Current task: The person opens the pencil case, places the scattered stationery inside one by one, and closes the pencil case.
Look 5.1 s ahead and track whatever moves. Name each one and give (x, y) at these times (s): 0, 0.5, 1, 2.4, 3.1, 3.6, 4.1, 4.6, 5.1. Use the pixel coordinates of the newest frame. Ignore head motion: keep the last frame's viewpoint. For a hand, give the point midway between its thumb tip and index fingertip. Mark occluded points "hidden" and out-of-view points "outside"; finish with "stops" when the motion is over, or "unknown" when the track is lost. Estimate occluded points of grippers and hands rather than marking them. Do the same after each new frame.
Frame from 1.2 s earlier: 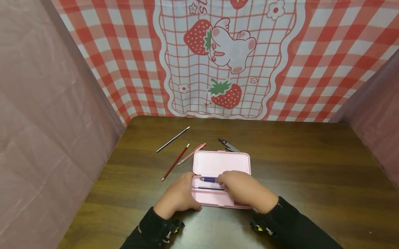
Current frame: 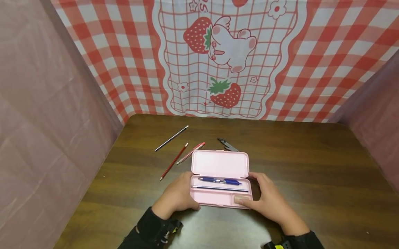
red pencil: (174, 162) (174, 162) (174, 162) (177, 157) (175, 160) (175, 153) (178, 150) (196, 162) (207, 171)
left hand: (201, 192) (201, 191) (201, 191) (174, 165) (173, 165) (175, 158) (178, 157) (190, 168) (201, 171)

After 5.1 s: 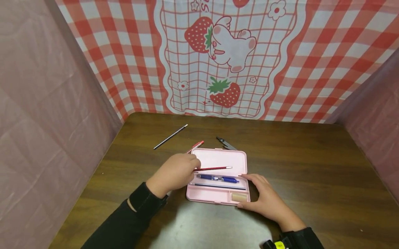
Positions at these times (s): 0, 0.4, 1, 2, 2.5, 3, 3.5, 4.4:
red pencil: (206, 169) (211, 178) (217, 183) stops
left hand: (200, 169) (209, 176) (214, 181) (213, 180) (202, 158) (195, 148) (195, 151) (192, 153)

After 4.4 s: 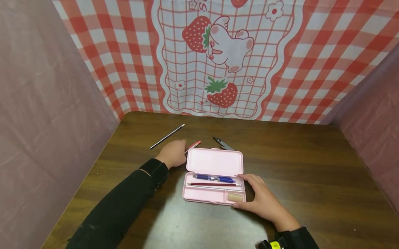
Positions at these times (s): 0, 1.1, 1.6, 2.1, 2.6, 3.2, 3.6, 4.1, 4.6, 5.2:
red pen: (188, 150) (191, 146) (205, 150) (212, 163) (217, 176) (221, 181) (219, 186) stops
left hand: (189, 153) (191, 149) (202, 154) (210, 165) (214, 176) (217, 181) (217, 184) (217, 182) (217, 183) (219, 163)

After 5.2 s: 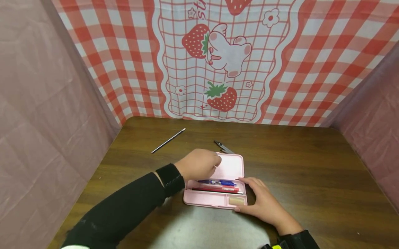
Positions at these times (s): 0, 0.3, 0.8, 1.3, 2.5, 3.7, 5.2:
gray drawing compass: (224, 148) (224, 148) (224, 148) (227, 150) (222, 150) (219, 155) (206, 178)
left hand: (219, 166) (223, 140) (224, 139) (226, 148) (220, 147) (216, 156) (202, 178)

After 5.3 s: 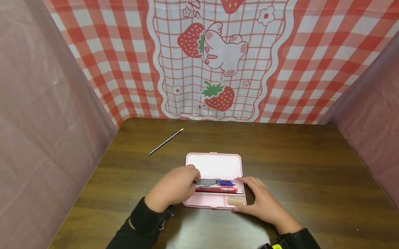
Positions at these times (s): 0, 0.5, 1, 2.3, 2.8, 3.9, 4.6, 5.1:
gray drawing compass: (204, 183) (205, 193) (206, 198) stops
left hand: (199, 181) (202, 189) (202, 192) (203, 192) (207, 188) (185, 141) (170, 137) (169, 143)

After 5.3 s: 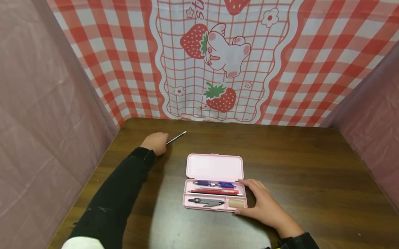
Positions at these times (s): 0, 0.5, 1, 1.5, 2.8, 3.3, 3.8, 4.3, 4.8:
dark blue striped pencil: (170, 142) (172, 138) (184, 142) (186, 149) (207, 168) (212, 181) (215, 192) stops
left hand: (169, 142) (172, 141) (182, 146) (182, 155) (202, 170) (209, 179) (211, 187) (213, 190) (207, 184)

